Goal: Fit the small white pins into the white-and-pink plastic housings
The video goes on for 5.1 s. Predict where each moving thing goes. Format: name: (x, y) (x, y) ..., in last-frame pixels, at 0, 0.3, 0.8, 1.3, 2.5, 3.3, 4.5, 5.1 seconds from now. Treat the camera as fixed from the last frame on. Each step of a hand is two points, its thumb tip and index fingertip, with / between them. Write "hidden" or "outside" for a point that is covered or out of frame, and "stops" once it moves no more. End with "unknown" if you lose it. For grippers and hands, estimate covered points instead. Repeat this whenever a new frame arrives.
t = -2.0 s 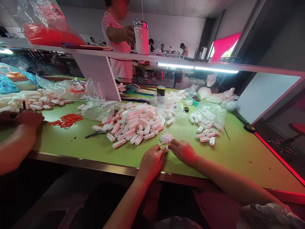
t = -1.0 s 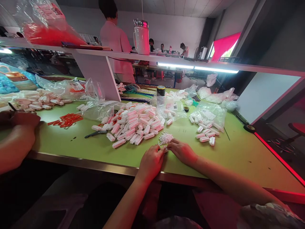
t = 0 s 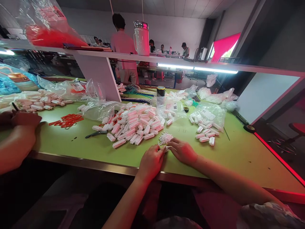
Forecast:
left hand: (164, 152)/(166, 149) (164, 152)/(166, 149) (162, 153)/(168, 148) (162, 153)/(166, 145) (163, 153)/(164, 144) (162, 154)/(170, 148) (162, 152)/(165, 143) (163, 152)/(165, 143)
right hand: (170, 148)/(167, 148) (170, 148)/(168, 150) (176, 140)/(174, 141) (176, 140)/(175, 142) (168, 146)/(168, 149) (174, 139)/(174, 140) (170, 143)/(171, 143) (168, 147)/(168, 148)

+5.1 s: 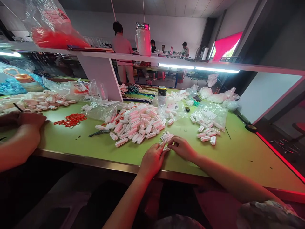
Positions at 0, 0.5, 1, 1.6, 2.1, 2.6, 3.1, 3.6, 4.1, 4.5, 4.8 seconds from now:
left hand: (164, 151)/(166, 142) (165, 151)/(167, 144) (165, 151)/(166, 144) (166, 151)/(167, 142) (164, 152)/(170, 147) (167, 153)/(167, 144) (165, 150)/(167, 149) (165, 153)/(166, 151) (165, 153)/(165, 151) (165, 153)/(165, 151) (164, 153)/(168, 146)
right hand: (169, 146)/(170, 147) (169, 144)/(170, 147) (169, 147)/(168, 149) (169, 149)/(168, 150) (177, 136)/(174, 138) (176, 137)/(173, 137) (176, 139)/(175, 141) (173, 144)/(171, 147) (174, 148)/(172, 150) (174, 150)/(171, 151) (176, 142)/(173, 143)

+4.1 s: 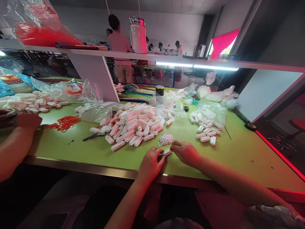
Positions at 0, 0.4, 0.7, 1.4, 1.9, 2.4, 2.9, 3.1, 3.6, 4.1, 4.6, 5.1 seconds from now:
left hand: (164, 156)/(164, 153) (164, 156)/(164, 153) (164, 155)/(167, 148) (164, 158)/(172, 149) (164, 157)/(169, 150) (164, 156)/(169, 150) (163, 158)/(172, 149) (163, 158)/(173, 149) (163, 158)/(172, 149) (163, 156)/(166, 148) (164, 156)/(166, 150) (164, 156)/(166, 151)
right hand: (173, 150)/(171, 152) (173, 152)/(171, 153) (175, 144)/(173, 145) (176, 138)/(174, 139) (174, 147)/(172, 149) (174, 151)/(173, 153) (177, 140)/(175, 141) (176, 139)/(174, 140) (177, 138)/(176, 138) (172, 145)/(170, 148) (173, 149)/(170, 151) (173, 151)/(171, 151)

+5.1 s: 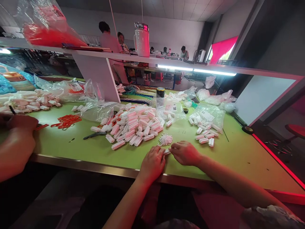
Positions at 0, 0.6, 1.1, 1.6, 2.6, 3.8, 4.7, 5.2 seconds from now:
right hand: (172, 151)/(170, 151) (174, 139)/(174, 140) (176, 140)/(175, 143) (169, 147)/(169, 148) (170, 153)/(169, 154) (169, 148)/(169, 150) (169, 145)/(167, 147) (173, 145)/(169, 147)

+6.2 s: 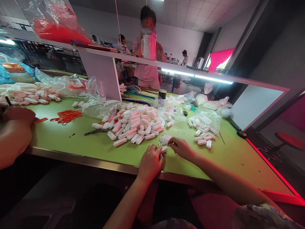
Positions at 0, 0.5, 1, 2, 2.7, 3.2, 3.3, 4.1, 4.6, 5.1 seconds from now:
white-and-pink plastic housing: (163, 149) (163, 150) (163, 150) (163, 150) (163, 150) (157, 153) (158, 153) (163, 153) (162, 152) (160, 153)
left hand: (160, 155)/(162, 151) (160, 154)/(163, 151) (160, 153)/(163, 151) (160, 154)/(163, 150) (160, 154)/(163, 150) (152, 157)/(155, 151) (153, 157)/(157, 152) (160, 155)/(163, 151) (160, 155)/(163, 151) (159, 156)/(159, 152)
right hand: (169, 145)/(168, 146) (167, 147)/(166, 149) (167, 149)/(167, 151) (169, 148)/(165, 148) (168, 150)/(165, 149) (169, 144)/(167, 146) (169, 145)/(167, 147) (166, 149)/(166, 151) (168, 154)/(163, 151) (168, 156)/(160, 151)

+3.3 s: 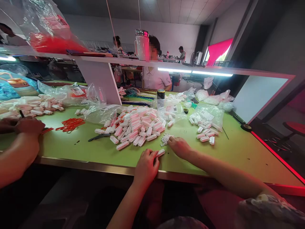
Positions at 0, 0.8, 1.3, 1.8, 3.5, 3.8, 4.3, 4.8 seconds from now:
white-and-pink plastic housing: (160, 153) (166, 153) (165, 153) (162, 153) hidden (198, 139) stops
white-and-pink plastic housing: hidden hidden hidden hidden (159, 115) (161, 114) (175, 153) (154, 154)
left hand: (156, 158)/(159, 152) (162, 155)/(165, 151) (163, 155)/(165, 151) (162, 156)/(162, 152) (159, 116)/(158, 114) (161, 116)/(160, 114) (175, 156)/(173, 145) (156, 156)/(156, 151)
right hand: (172, 144)/(169, 146) (169, 149)/(168, 151) (171, 153)/(165, 151) (171, 156)/(163, 151) unknown

